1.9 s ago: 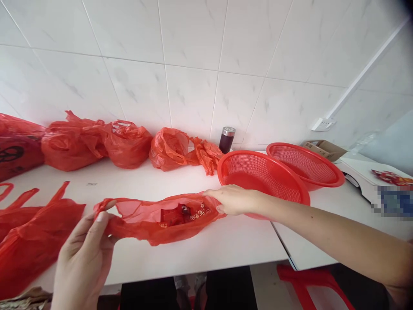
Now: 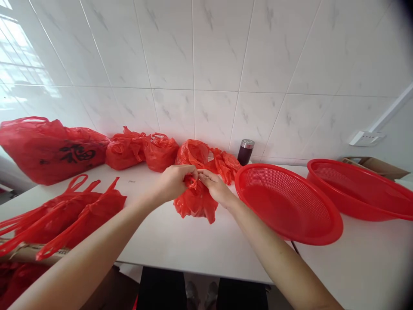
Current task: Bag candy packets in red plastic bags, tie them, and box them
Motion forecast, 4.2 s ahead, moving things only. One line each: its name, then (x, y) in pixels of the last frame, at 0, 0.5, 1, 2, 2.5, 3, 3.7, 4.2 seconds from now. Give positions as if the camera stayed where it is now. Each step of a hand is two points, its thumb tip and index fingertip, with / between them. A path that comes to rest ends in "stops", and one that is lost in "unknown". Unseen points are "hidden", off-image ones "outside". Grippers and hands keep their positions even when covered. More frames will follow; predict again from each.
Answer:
red plastic bag: (196, 200) (187, 212) (188, 213) (189, 210) (189, 211) (189, 213) (195, 225) (196, 227)
left hand: (188, 184)/(195, 184) (185, 186)/(193, 180) (163, 207)/(166, 218) (175, 202)/(180, 199) (178, 205)/(174, 200) (188, 203)/(186, 199) (196, 202)/(200, 208) unknown
right hand: (200, 171)/(192, 174) (198, 180)/(203, 180) (214, 174)/(215, 173) (203, 198)/(199, 199) (203, 200)/(198, 199) (199, 201)/(198, 195) (203, 198)/(200, 194) (208, 194)/(206, 192)

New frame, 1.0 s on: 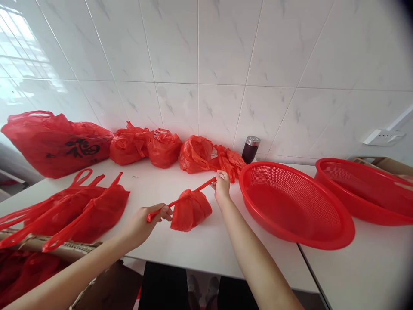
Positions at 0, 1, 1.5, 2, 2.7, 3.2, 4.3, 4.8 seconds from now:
red plastic bag: (191, 210) (193, 205) (193, 207) (192, 209) (202, 221) (204, 223) (111, 217) (104, 205)
left hand: (166, 203)/(169, 215) (179, 198)/(183, 195) (181, 202)/(178, 196) (191, 200)/(189, 196) (200, 199)/(203, 206) unknown
right hand: (218, 171)/(219, 170) (206, 195)/(203, 196) (206, 197)/(202, 196) (203, 198)/(201, 192) (206, 195)/(204, 191) (212, 191)/(210, 190) (210, 193)/(210, 191) (209, 195)/(209, 193)

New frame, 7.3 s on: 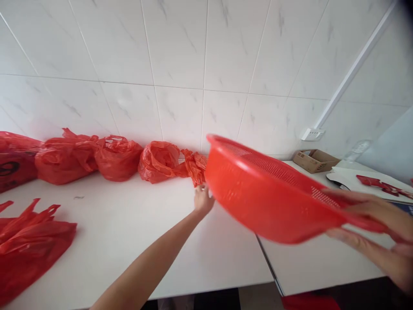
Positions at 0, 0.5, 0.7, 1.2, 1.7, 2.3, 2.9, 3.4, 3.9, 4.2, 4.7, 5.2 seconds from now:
red plastic bag: (199, 175) (186, 171) (180, 170) (166, 240) (138, 238) (155, 279) (155, 246) (174, 245) (158, 249) (163, 248) (169, 253) (179, 246)
red plastic colander basket: (277, 200) (249, 222) (249, 204) (245, 197) stops
handful of red and white candy packets: hidden (246, 222) (248, 210) (237, 206) stops

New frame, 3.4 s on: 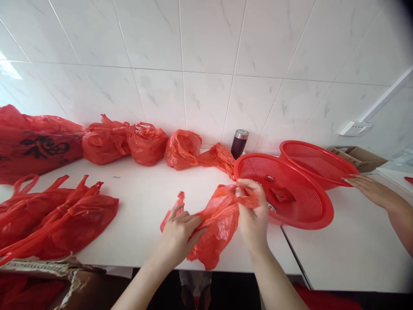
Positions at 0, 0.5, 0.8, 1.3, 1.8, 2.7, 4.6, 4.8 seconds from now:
red plastic bag: (213, 226) (196, 228) (199, 227) (201, 232) (207, 228) (215, 239) (218, 231) (217, 232)
red patterned candy packets: (254, 184) (254, 184) (254, 184) (254, 184) (254, 184) (255, 185) (214, 219) (214, 219)
handful of red and white candy packets: (281, 196) (281, 196) (281, 196) (281, 196) (281, 196) (281, 196) (273, 177) (238, 200)
left hand: (204, 226)/(201, 230) (195, 238)/(198, 239) (182, 244)/(188, 246) (177, 252)/(177, 243) (175, 211)/(182, 208) (186, 234)/(190, 213) (180, 232)/(183, 223) (183, 229)/(183, 216)
right hand: (239, 189)/(239, 182) (207, 228)/(196, 230) (227, 213)/(211, 204) (233, 232)/(211, 213) (236, 251)/(210, 230) (258, 197)/(249, 185) (270, 181)/(269, 179) (243, 208)/(238, 201)

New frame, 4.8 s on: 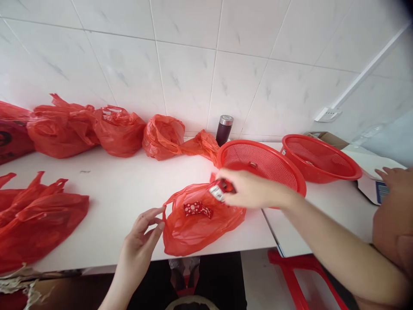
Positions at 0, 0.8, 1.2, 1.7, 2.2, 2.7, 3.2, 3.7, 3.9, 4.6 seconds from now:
red plastic bag: (200, 221) (193, 223) (192, 224) (168, 229) (165, 176) (166, 177) (160, 207) (147, 196) (144, 199) (164, 218)
handful of red and white candy packets: (221, 189) (192, 210) (192, 210) (179, 216) hidden hidden hidden hidden hidden hidden
small wrapped candy: (252, 164) (249, 168) (229, 162) hidden hidden hidden hidden hidden hidden hidden
left hand: (164, 222)/(164, 209) (157, 226)/(150, 205) (156, 222)/(152, 213) (98, 214)/(98, 214) (82, 125)/(86, 125) (106, 111)/(117, 102) (160, 145)/(148, 163) (154, 153)/(153, 169) (149, 150)/(149, 163) (151, 177)/(164, 168)
right hand: (225, 196)/(221, 190) (249, 170)/(245, 165) (228, 171)/(223, 170) (232, 199)/(214, 197) (211, 139)/(210, 132) (206, 116)/(202, 97) (150, 141)/(152, 132) (163, 157)/(165, 159) (154, 167)/(156, 171) (165, 164)/(163, 176)

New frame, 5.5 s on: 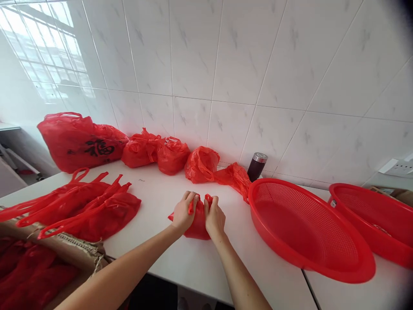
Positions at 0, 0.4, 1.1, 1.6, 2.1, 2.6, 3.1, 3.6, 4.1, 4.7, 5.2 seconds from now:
red plastic bag: (197, 220) (203, 217) (204, 215) (201, 218) (195, 218) (127, 218) stops
red plastic bag: hidden hidden hidden hidden hidden hidden hidden (244, 181) (223, 216) stops
left hand: (195, 195)/(198, 203) (191, 198)/(194, 205) (187, 203)/(190, 205) (175, 192)/(176, 189) (187, 207)/(190, 206) (130, 201)/(127, 195) (172, 244)/(173, 243) (193, 241)/(192, 243) (228, 212)/(224, 211) (181, 197)/(180, 197) (192, 205)/(196, 203)
right hand: (209, 200)/(209, 203) (217, 200)/(218, 203) (223, 199)/(222, 201) (226, 199)/(225, 201) (233, 196)/(232, 197) (225, 198)/(226, 199) (226, 197)/(227, 196) (247, 197)/(249, 193) (223, 246)/(216, 242) (258, 244)/(263, 256) (268, 250)/(261, 250)

